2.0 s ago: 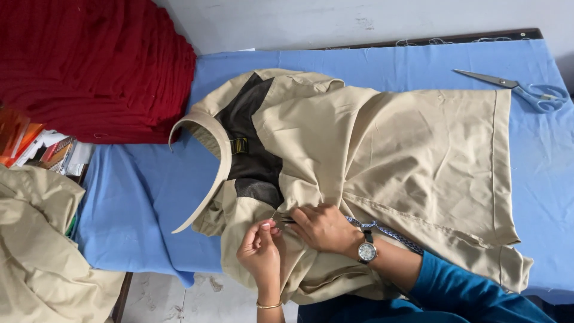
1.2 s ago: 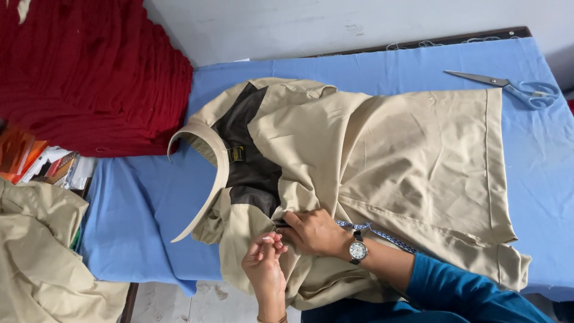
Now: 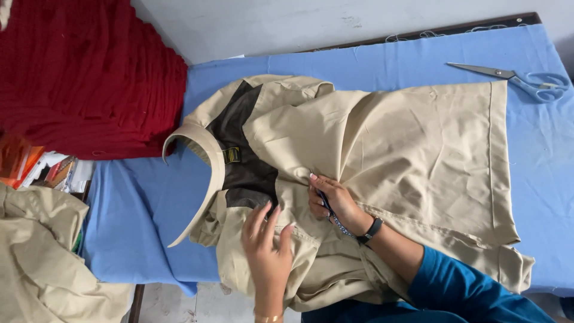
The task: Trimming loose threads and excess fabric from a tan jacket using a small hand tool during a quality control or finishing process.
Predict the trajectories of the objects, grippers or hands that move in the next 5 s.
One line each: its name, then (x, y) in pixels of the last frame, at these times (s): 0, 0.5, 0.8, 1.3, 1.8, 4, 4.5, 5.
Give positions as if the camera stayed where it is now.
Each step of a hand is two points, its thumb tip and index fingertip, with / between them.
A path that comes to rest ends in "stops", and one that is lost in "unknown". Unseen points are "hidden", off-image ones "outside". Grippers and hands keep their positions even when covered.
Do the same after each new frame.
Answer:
tan jacket with dark mesh yoke: (345, 175) (344, 173) (344, 173) (347, 174) (347, 173) (331, 175) (328, 177) (336, 174)
black thread snips on blue cord: (321, 196) (313, 189) (311, 197) (317, 185) (316, 190) (531, 157) (507, 156) outside
left hand: (288, 224)/(278, 211) (286, 196)/(287, 197) (276, 203)/(279, 203) (291, 200)/(291, 196) (290, 202)/(287, 198) unknown
right hand: (312, 175)/(315, 192) (306, 184)/(319, 197) (300, 204)/(310, 206) (308, 187)/(317, 197) (305, 193)/(316, 199) (506, 151)/(508, 152) (501, 155)/(508, 155) (561, 186)/(558, 192)

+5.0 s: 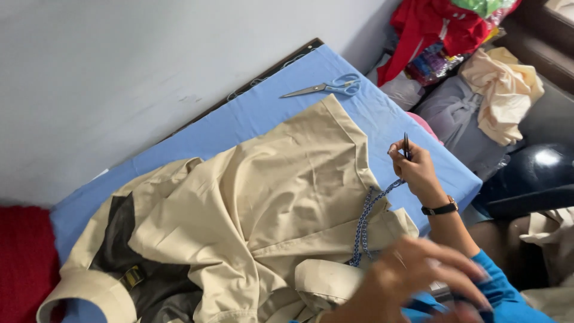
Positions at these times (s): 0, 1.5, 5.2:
tan jacket with dark mesh yoke: (242, 231) (240, 254) (260, 235)
black thread snips on blue cord: (406, 149) (394, 202) hidden
left hand: (447, 268)/(451, 256) outside outside
right hand: (393, 149)/(393, 154) (377, 207)/(378, 208) unknown

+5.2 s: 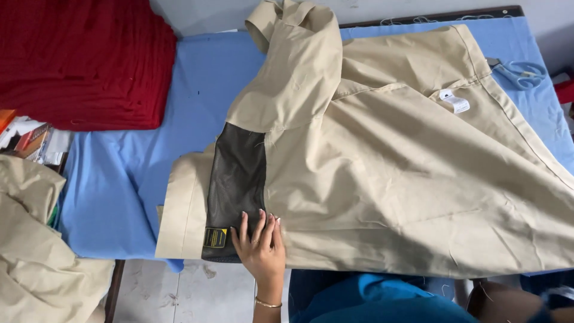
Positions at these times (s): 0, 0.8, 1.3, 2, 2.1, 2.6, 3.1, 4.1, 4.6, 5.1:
tan jacket with dark mesh yoke: (354, 166) (340, 162) (340, 162) (341, 162) (339, 162) (340, 160) (349, 159) (347, 150) stops
black thread snips on blue cord: hidden (296, 239) (309, 230) (289, 237) (288, 238) (313, 264) (322, 163) (313, 165) (281, 160) (284, 162)
left hand: (277, 221)/(274, 219) (259, 246)/(265, 247) (279, 239)/(275, 233) (272, 243)/(273, 241) (273, 243)/(275, 242) (269, 315)/(248, 307) (279, 154)/(257, 136) (258, 165)/(267, 162) (258, 168)/(270, 172) (261, 167)/(271, 171)

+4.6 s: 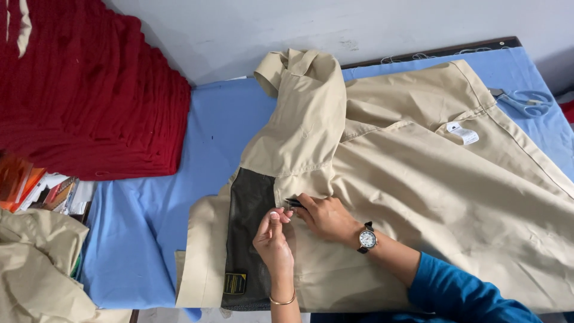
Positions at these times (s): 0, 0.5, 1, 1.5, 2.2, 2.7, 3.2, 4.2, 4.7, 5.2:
black thread snips on blue cord: (295, 203) (298, 204) (302, 197) (304, 194) (321, 181) (327, 172) (327, 171) (311, 184) (326, 192) (307, 223)
left hand: (274, 214)/(285, 217) (276, 212)/(287, 215) (266, 201)/(260, 193) (264, 178)/(261, 173) (283, 193)/(280, 189) (305, 178)/(301, 175) (298, 179)/(298, 177) (302, 192)/(304, 188) unknown
right hand: (298, 210)/(304, 206) (298, 210)/(306, 206) (302, 204)/(309, 202) (302, 203)/(307, 197) (316, 183)/(318, 189) (325, 174)/(322, 183) (323, 174)/(324, 179) (314, 189)/(321, 189) (316, 195)/(309, 179) (303, 236)/(309, 227)

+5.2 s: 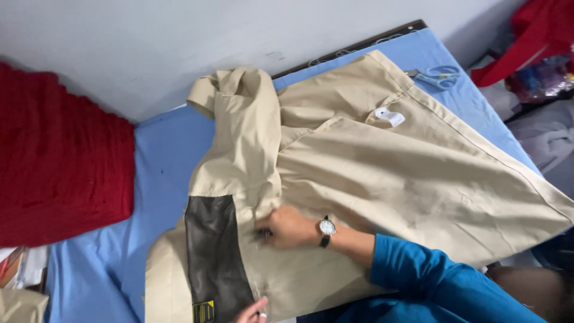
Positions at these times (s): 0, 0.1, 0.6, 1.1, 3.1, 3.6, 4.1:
tan jacket with dark mesh yoke: (309, 197) (310, 195) (320, 181) (318, 196) (329, 214) (337, 226) (336, 223)
black thread snips on blue cord: (264, 234) (281, 285) (498, 204) (478, 165) hidden hidden (353, 246)
left hand: (257, 306)/(259, 291) (253, 286)/(249, 270) (254, 240)/(255, 239) (269, 280)/(256, 261) (193, 272)/(190, 281) (261, 271)/(250, 248) (247, 278)/(243, 260)
right hand: (262, 248)/(267, 238) (276, 292)/(284, 286) (483, 211)/(486, 203) (447, 166)/(452, 167) unknown

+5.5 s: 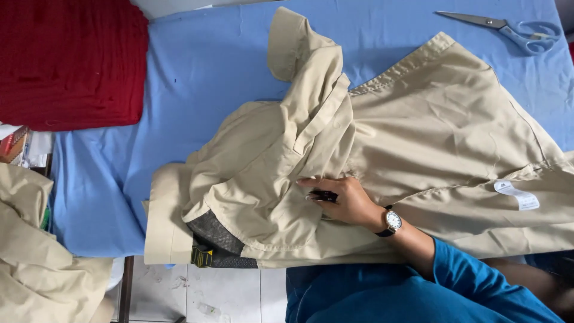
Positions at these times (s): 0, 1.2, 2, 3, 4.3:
black thread snips on blue cord: (323, 196) (351, 220) (353, 222) (378, 210) (329, 227)
right hand: (309, 201)/(299, 182) (346, 217)/(336, 200) (357, 224)/(347, 218) (358, 207)/(356, 208) (330, 232)/(331, 223)

